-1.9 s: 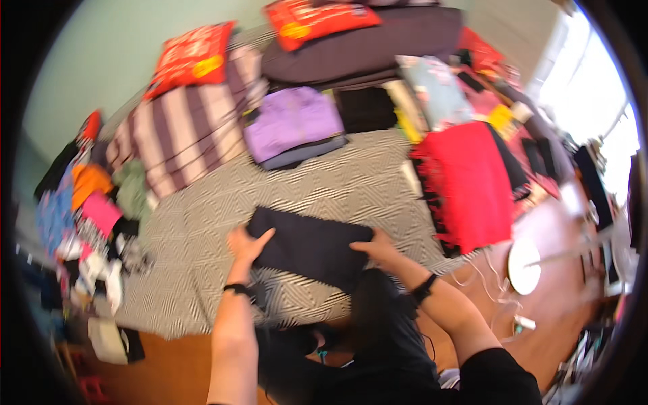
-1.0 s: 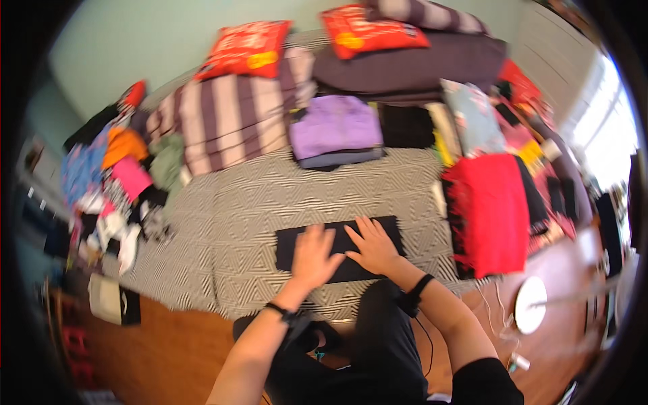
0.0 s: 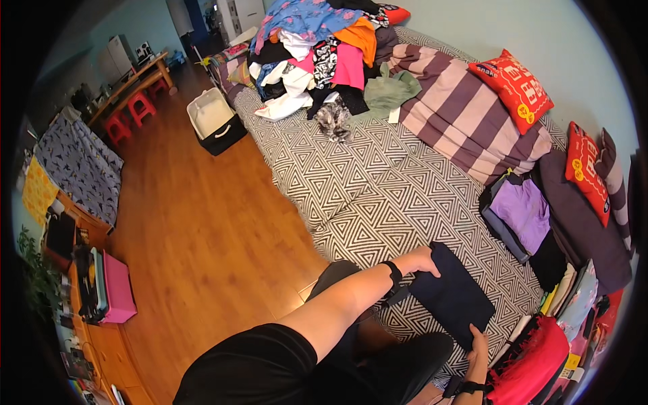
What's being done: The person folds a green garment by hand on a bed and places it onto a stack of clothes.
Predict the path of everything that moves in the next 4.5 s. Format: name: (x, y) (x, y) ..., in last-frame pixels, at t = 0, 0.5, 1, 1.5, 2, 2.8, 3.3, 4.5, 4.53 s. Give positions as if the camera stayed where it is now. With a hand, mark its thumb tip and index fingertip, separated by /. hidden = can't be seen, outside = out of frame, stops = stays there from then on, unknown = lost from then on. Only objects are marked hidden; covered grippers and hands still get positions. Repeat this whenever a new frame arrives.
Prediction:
folded dark navy garment: (452, 295) (394, 226) (310, 160) stops
left hand: (437, 273)/(427, 255) (375, 194)/(375, 185) (307, 136)/(293, 120) (314, 145)/(298, 130) (344, 191)/(332, 166) (358, 142)/(358, 143) (321, 136)/(316, 130) (359, 139)/(361, 138) (360, 143)/(362, 141)
right hand: (472, 324)/(472, 323) (426, 261)/(429, 252) (372, 238)/(387, 219) (379, 242)/(397, 225) (373, 265)/(396, 242) (367, 271)/(391, 247) (368, 271)/(393, 244) (366, 278)/(390, 255) (366, 278)/(390, 254)

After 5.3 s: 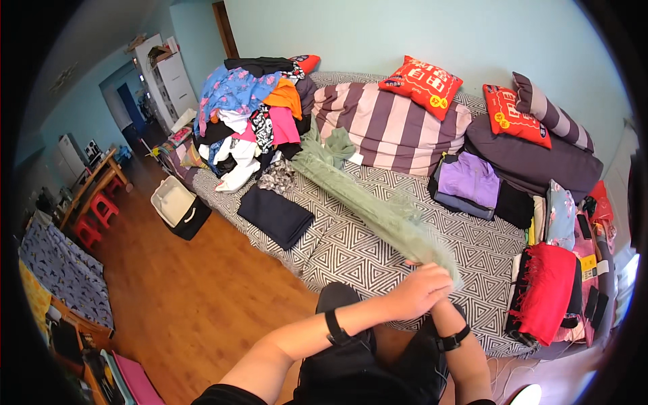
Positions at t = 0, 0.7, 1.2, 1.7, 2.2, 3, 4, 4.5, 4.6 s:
green dress with tulle skirt: (367, 202) (393, 237) (399, 239) (394, 245) (418, 299) (430, 303) (393, 227) (393, 243) (392, 242)
left hand: (448, 291)/(449, 285) (342, 239)/(333, 211) (374, 215)/(368, 204) (514, 310)/(512, 304) (417, 277)/(416, 264) (391, 289)/(392, 285) (383, 288)/(379, 286) (392, 341)/(389, 340) (388, 343)/(386, 340)
right hand: (430, 257)/(426, 251) (469, 315)/(469, 299) (527, 315)/(528, 302) (601, 306)/(599, 292) (561, 285)/(551, 281) (576, 258)/(568, 260) (506, 260)/(513, 260) (397, 282)/(405, 264) (405, 284)/(415, 271)

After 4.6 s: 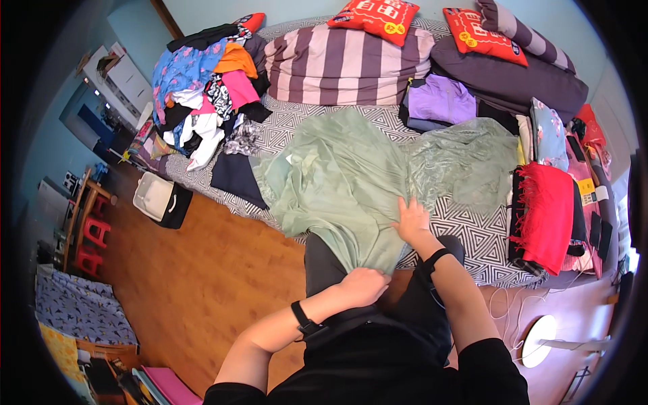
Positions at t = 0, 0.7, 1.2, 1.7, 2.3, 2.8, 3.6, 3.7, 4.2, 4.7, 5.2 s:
green dress with tulle skirt: (370, 177) (402, 189) (398, 188) (417, 193) (423, 204) (426, 197) (402, 210) (408, 209) (410, 215) (400, 217) (421, 223)
left hand: (385, 287)/(384, 284) (320, 206)/(315, 197) (330, 222)/(331, 215) (365, 211)/(365, 201) (374, 205)/(384, 189) (353, 160)/(356, 154) (325, 254)/(328, 249) (365, 226)/(365, 228) (408, 242)/(404, 241) (335, 305)/(334, 301) (414, 211)/(406, 205)
right hand: (394, 220)/(403, 205) (491, 217)/(493, 208) (407, 225)/(410, 219) (544, 239)/(541, 234) (483, 291)/(495, 282) (461, 239)/(473, 226) (454, 205)/(457, 207) (439, 234)/(442, 233) (441, 239)/(451, 235) (465, 214)/(470, 211) (406, 345)/(404, 341)

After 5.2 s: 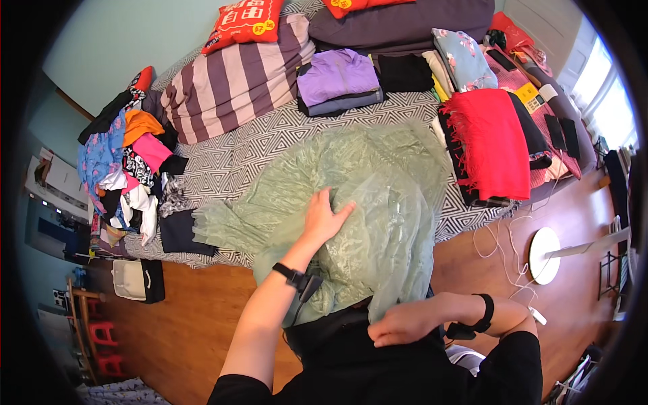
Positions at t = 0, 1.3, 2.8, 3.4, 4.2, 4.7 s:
green dress with tulle skirt: (349, 213) (305, 233) (317, 188) (320, 192) (275, 201) (303, 199)
left hand: (343, 200)/(334, 197) (273, 248)/(260, 238) (361, 203)/(356, 202) (249, 207)/(265, 196) (317, 197)/(331, 198) (243, 219)/(239, 217)
right hand: (380, 338)/(379, 334) (372, 241)/(374, 227) (391, 258)/(390, 252) (401, 212)/(409, 207) (315, 227)/(313, 219) (399, 157)/(381, 157)

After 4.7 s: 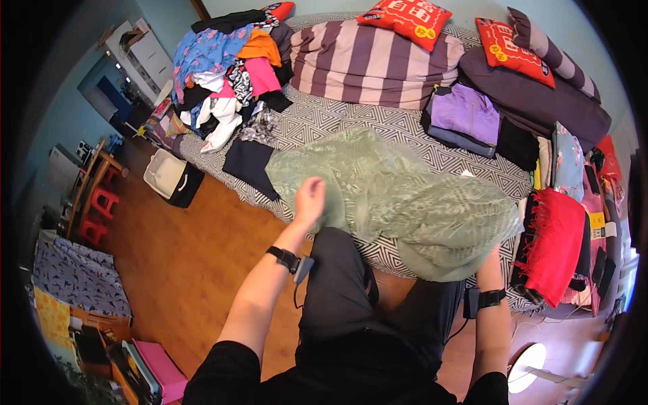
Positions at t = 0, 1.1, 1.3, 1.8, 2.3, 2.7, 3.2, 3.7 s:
green dress with tulle skirt: (395, 202) (444, 230) (449, 242) (435, 234) (449, 243) (430, 230) (422, 195) (419, 212)
left hand: (332, 186)/(328, 182) (433, 231)/(432, 222) (399, 234)/(406, 216) (389, 269)/(386, 261) (426, 221)/(420, 211) (412, 161)/(421, 162) (389, 94)/(400, 100) (389, 145)/(388, 141)
right hand: (486, 216)/(472, 207) (527, 269)/(518, 261) (523, 288)/(523, 288) (453, 229)/(463, 217) (522, 200)/(518, 195) (448, 217)/(457, 203) (481, 138)/(488, 125) (482, 175)/(456, 172)

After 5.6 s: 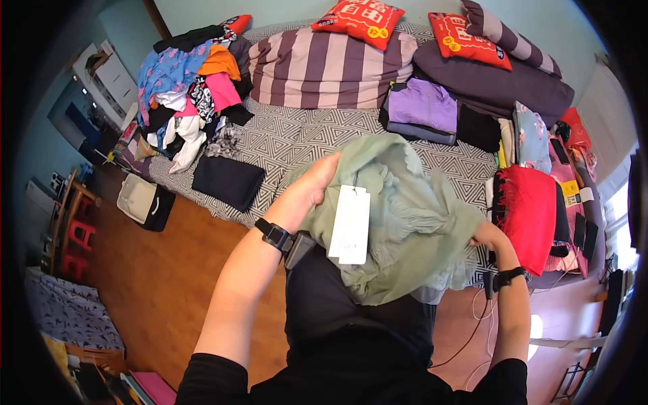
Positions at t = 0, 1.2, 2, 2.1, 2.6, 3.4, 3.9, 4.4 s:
green dress with tulle skirt: (390, 218) (389, 158) (427, 168) (432, 171) (422, 113) (414, 151) (409, 150) (417, 206)
left hand: (350, 149)/(367, 162) (280, 92)/(281, 107) (416, 92)/(410, 70) (437, 137)/(439, 110) outside (319, 126)/(338, 139) (272, 72)/(289, 66) (379, 176)/(398, 179)
right hand: (467, 234)/(463, 233) (505, 66)/(499, 51) (485, 12)/(465, 6) (480, 2)/outside (517, 26)/(501, 13) outside (489, 7)/(474, 6) (503, 83)/(491, 78)

